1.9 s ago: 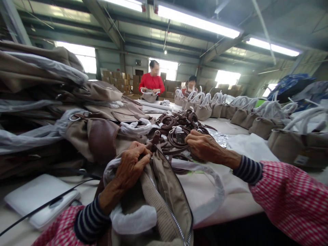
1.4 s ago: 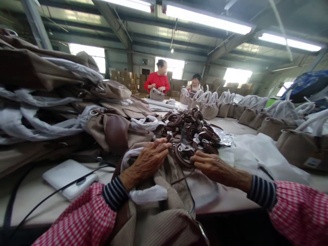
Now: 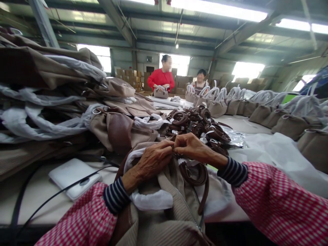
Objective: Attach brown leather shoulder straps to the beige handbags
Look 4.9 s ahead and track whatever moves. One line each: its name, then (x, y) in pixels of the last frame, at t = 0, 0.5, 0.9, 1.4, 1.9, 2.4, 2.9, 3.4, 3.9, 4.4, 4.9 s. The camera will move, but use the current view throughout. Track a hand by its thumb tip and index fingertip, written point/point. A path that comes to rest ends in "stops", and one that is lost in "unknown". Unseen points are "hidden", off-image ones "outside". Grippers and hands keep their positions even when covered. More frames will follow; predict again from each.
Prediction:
coiled brown leather strap: (193, 169) (194, 169) (194, 170) (194, 170) (194, 170) (194, 174) (198, 179) (196, 176) (196, 176) (195, 177) (195, 172)
left hand: (172, 154)/(174, 156) (172, 154)/(172, 157) (172, 154)/(172, 157) (172, 154)/(172, 156) (172, 153)/(172, 156) (170, 152)/(170, 155) (168, 149)/(168, 153) (169, 150)/(168, 154) (170, 149)/(170, 155) (166, 154)/(168, 157) (169, 149)/(170, 151)
right hand: (174, 151)/(178, 152) (196, 151)/(196, 155) (189, 152)/(189, 155) (189, 152)/(190, 156) (186, 149)/(188, 154) (179, 157)/(178, 161) (182, 159)/(183, 162) (180, 156)/(181, 158) (177, 156)/(180, 158) (175, 154)/(175, 157) (196, 146)/(194, 149)

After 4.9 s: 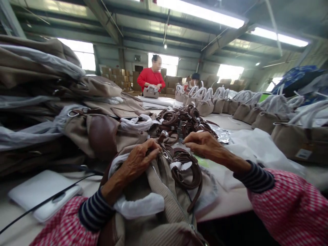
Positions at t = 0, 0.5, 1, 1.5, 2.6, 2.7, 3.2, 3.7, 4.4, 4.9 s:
beige corduroy handbag with wrapped handles: (154, 198) (155, 203) (153, 200) (151, 200) (152, 201) (152, 201) (153, 202) (157, 212) (159, 220) (158, 226)
coiled brown leather strap: (186, 172) (187, 172) (184, 176) (182, 177) (183, 179) (182, 179) (181, 182) (193, 182) (188, 170) (176, 177)
left hand: (159, 150)/(160, 152) (160, 152)/(157, 154) (161, 152)/(161, 154) (160, 151)/(159, 154) (158, 149)/(157, 153) (158, 149)/(157, 153) (157, 151)/(156, 154) (160, 167)/(175, 164) (146, 172)/(156, 182) (158, 164)/(166, 172)
right hand: (186, 146)/(184, 149) (192, 163)/(193, 166) (163, 144)/(167, 150) (159, 148)/(163, 155) (159, 147)/(163, 153) (159, 148)/(162, 153) (157, 149)/(161, 157) (188, 163)/(184, 159) (190, 185)/(192, 186) (162, 198)/(158, 194)

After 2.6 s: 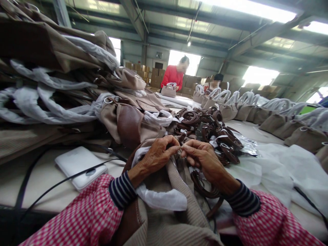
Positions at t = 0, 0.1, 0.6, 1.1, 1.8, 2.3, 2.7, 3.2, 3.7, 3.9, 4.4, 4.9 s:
beige corduroy handbag with wrapped handles: (170, 197) (170, 197) (170, 198) (178, 209) (181, 218) (188, 225) (194, 223) (183, 227) (176, 233) (182, 234) (175, 235) (180, 238)
coiled brown leather strap: (206, 183) (206, 183) (203, 185) (216, 189) (211, 175) (196, 179) (185, 182) (174, 185) (174, 184) (173, 183) (179, 185) (184, 187)
left hand: (180, 147)/(178, 150) (180, 147)/(178, 150) (178, 148)/(177, 151) (183, 165)/(198, 166) (170, 167)/(180, 179) (187, 161)/(196, 172) (185, 171)/(194, 188) (180, 197)/(194, 205) (174, 201)/(183, 205) (178, 197)/(191, 203) (185, 207)/(183, 215) (193, 179)/(185, 187)
right hand: (182, 145)/(184, 151) (182, 145)/(184, 152) (180, 146)/(182, 156) (213, 168)/(207, 163) (214, 191)/(216, 192) (182, 197)/(178, 191) (191, 191)/(194, 190) (182, 195)/(180, 188) (182, 190)/(181, 188) (182, 191)/(180, 188) (187, 194)/(184, 190) (182, 194)/(177, 188)

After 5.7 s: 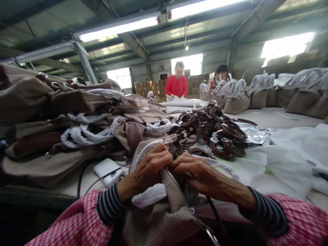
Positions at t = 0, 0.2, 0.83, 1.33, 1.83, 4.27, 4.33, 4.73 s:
beige corduroy handbag with wrapped handles: (161, 198) (162, 199) (157, 201) (153, 202) (155, 200) (137, 104) stops
coiled brown leather strap: (182, 179) (180, 174) (178, 172) (176, 175) (173, 175) hidden hidden hidden
right hand: (183, 173)/(178, 177) (192, 175)/(191, 174) (194, 185)/(181, 180) (186, 182)/(187, 183) (180, 188)/(183, 189) (152, 73)/(153, 81) (149, 86)/(151, 92) (155, 133)/(155, 131)

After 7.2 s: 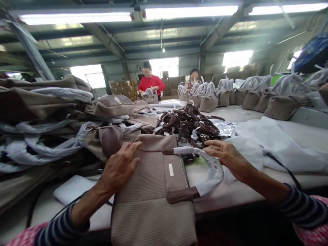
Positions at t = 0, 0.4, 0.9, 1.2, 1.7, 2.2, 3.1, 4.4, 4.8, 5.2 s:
beige corduroy handbag with metal label: (153, 191) (152, 198) (152, 196) (147, 195) (138, 181) (138, 184) (140, 205) (161, 211) (159, 207) (159, 206)
left hand: (137, 156)/(142, 143) (171, 172)/(173, 148) (142, 149)/(145, 151) (136, 157)/(141, 159) (202, 202)/(209, 174) (173, 215)/(182, 205) (155, 163)/(159, 160) (167, 174)/(164, 176) (164, 164)/(163, 164) (157, 164)/(163, 158)
right hand: (203, 150)/(202, 144) (176, 161)/(170, 151) (181, 178)/(174, 176) (172, 184)/(166, 172) (175, 180)/(171, 166) (166, 182)/(163, 178) (171, 170)/(170, 162) (165, 173)/(170, 168) (168, 163)/(168, 159) (166, 157)/(165, 158)

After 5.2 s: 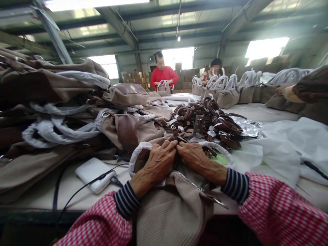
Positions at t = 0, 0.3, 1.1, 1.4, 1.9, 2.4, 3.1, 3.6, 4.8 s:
left hand: (170, 157)/(176, 151) (176, 158)/(177, 149) (173, 155)/(174, 151) (174, 155)/(174, 153) (173, 155)/(172, 158) stops
right hand: (179, 151)/(178, 152) (178, 150)/(176, 148) (177, 147)/(175, 147) (176, 146)/(175, 146) (175, 147)/(175, 147) (174, 147)/(174, 148) (173, 147)/(174, 148) (173, 145)/(173, 148) (185, 158)/(184, 161)

